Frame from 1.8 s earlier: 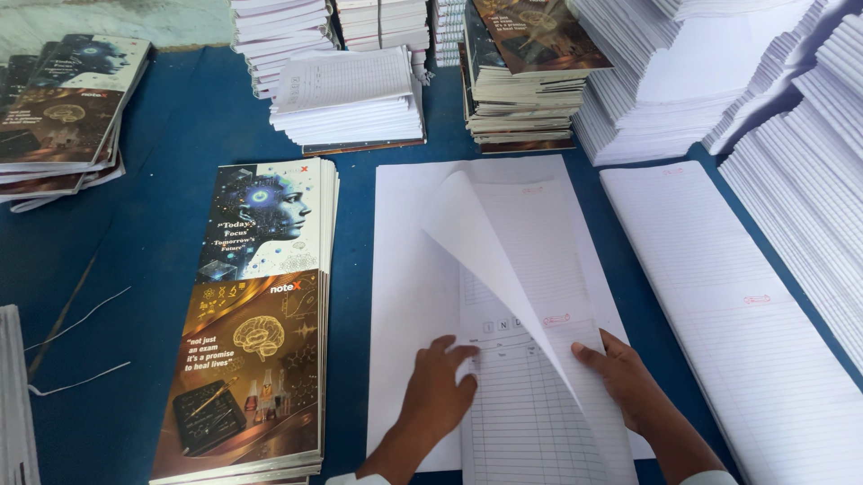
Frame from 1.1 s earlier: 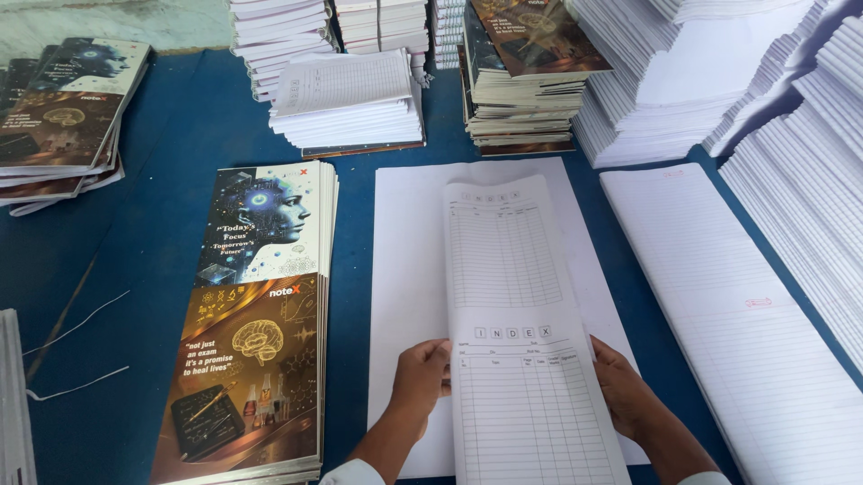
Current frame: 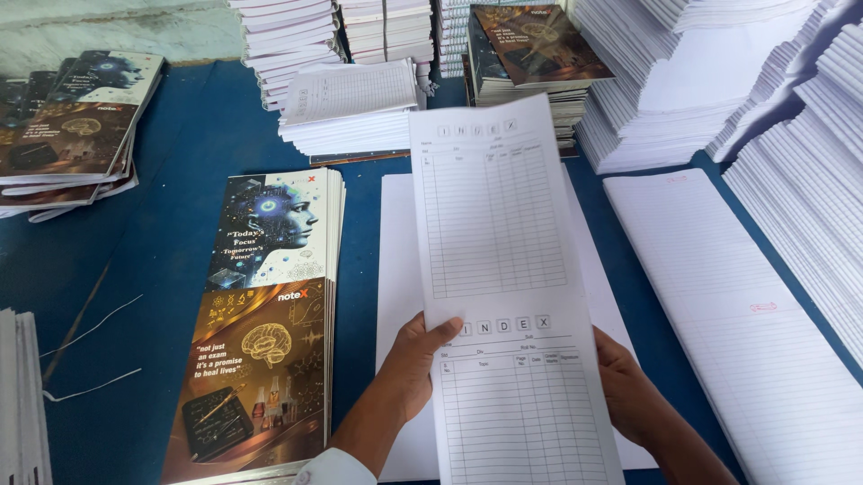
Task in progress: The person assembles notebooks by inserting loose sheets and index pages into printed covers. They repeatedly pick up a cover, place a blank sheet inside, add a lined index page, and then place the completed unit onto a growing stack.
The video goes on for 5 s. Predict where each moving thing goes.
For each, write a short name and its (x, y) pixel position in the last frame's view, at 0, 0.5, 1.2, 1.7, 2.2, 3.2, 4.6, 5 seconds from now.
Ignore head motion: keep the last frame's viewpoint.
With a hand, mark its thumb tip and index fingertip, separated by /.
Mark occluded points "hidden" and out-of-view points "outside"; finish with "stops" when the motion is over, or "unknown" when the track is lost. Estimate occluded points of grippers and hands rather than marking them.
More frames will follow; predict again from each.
folded bundle of lined sheets with index page: (510, 321) (489, 362) (510, 349) (513, 370) (528, 358) (531, 351) (553, 357) (553, 360)
printed noteX cover with face and brain artwork: (260, 309) (260, 309) (260, 309) (260, 309) (260, 309) (260, 309) (264, 310) (280, 309)
left hand: (461, 320)/(467, 315) (449, 358)/(447, 355) (474, 347)/(474, 340) (469, 365)/(468, 369) (486, 399)/(487, 401) (494, 441)/(489, 432) (348, 361)/(292, 326) (357, 364)/(318, 338)
right hand: (560, 354)/(551, 337) (550, 349)/(553, 373) (546, 345)/(563, 349) (545, 360)/(552, 363) (556, 349)/(566, 354) (559, 356)/(566, 347) (583, 374)/(587, 361) (586, 380)/(590, 364)

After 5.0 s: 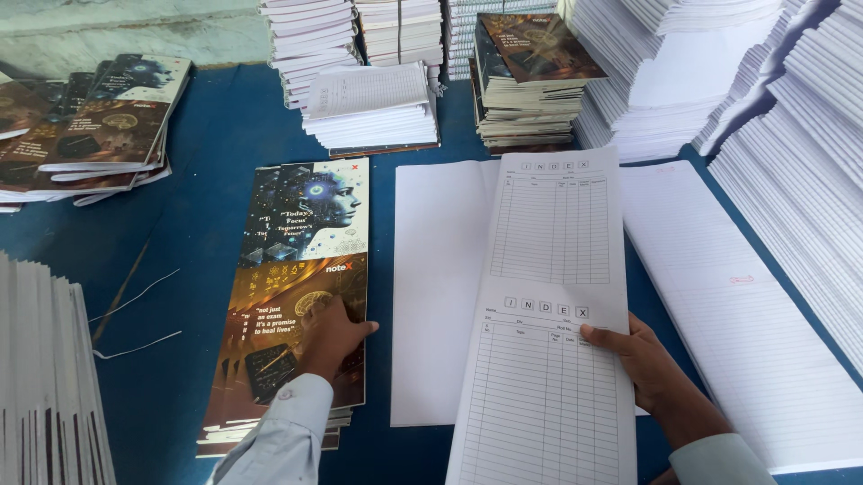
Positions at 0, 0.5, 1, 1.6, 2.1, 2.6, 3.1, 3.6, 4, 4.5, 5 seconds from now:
folded bundle of lined sheets with index page: (553, 315) (553, 313) (553, 319) (537, 321) (521, 328) (519, 325) (523, 322) (524, 323) (526, 321) (533, 330) (547, 324)
printed noteX cover with face and brain artwork: (310, 276) (319, 273) (416, 286) (427, 300) (427, 298) (423, 295) (413, 295) (399, 297) (391, 302) (390, 294) (396, 279)
left hand: (377, 327)/(341, 306) (352, 288)/(349, 292) (461, 321)/(447, 311) (482, 352)/(441, 313) (485, 355)/(438, 306) (485, 354)/(438, 299) (464, 343)/(427, 284) (424, 349)/(418, 322) (393, 440)/(431, 372) (392, 431)/(439, 374) (393, 321)/(389, 316)
right hand: (582, 328)/(585, 319) (583, 326)/(586, 316) (580, 332)/(587, 321) (553, 335)/(561, 327) (545, 339)/(552, 327) (544, 336)/(553, 326) (548, 335)/(556, 322) (550, 336)/(558, 326) (551, 335)/(559, 323) (558, 341)/(565, 327) (575, 332)/(584, 320)

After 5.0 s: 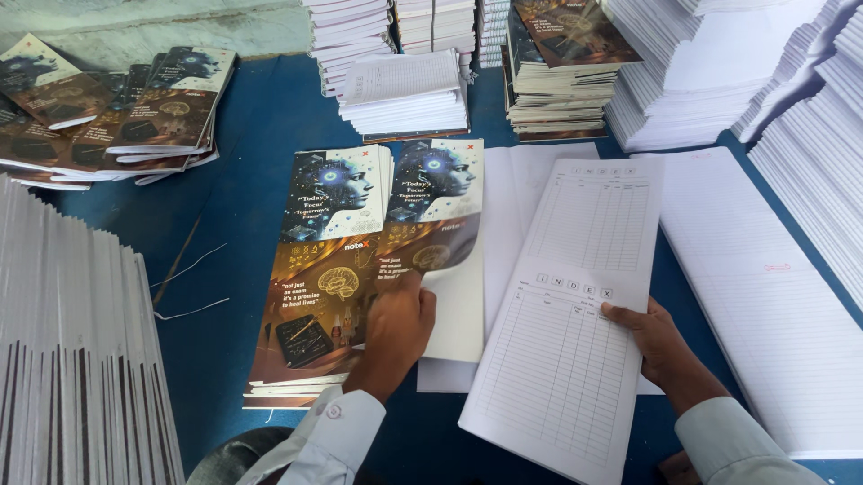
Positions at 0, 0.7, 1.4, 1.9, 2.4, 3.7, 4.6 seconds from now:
folded bundle of lined sheets with index page: (576, 299) (597, 303) hidden hidden hidden hidden hidden
printed noteX cover with face and brain artwork: (429, 245) (526, 267) (539, 274) (516, 286) (525, 283) stops
left hand: (425, 287)/(422, 283) (545, 371)/(558, 345) (447, 269)/(452, 267) (444, 262)/(461, 265) (446, 257)/(467, 263) (456, 259)/(476, 269) (482, 277)/(480, 269)
right hand: (604, 306)/(614, 296) (603, 308)/(603, 298) (595, 302)/(590, 286) (579, 313)/(568, 296) (578, 315)/(566, 296) (575, 325)/(567, 321) (587, 298)/(579, 281)

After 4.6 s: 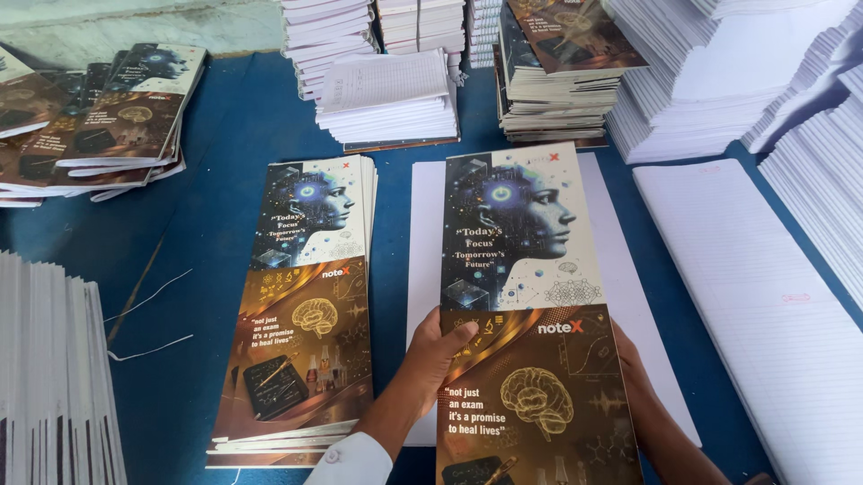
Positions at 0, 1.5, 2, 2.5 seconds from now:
printed noteX cover with face and brain artwork: (526, 326) (510, 329) (236, 337) outside
left hand: (476, 324)/(473, 310) (443, 375)/(439, 319) (103, 417)/(132, 330) outside
right hand: (589, 338)/(580, 317) (571, 313)/(574, 287) (329, 284)/(332, 255) outside

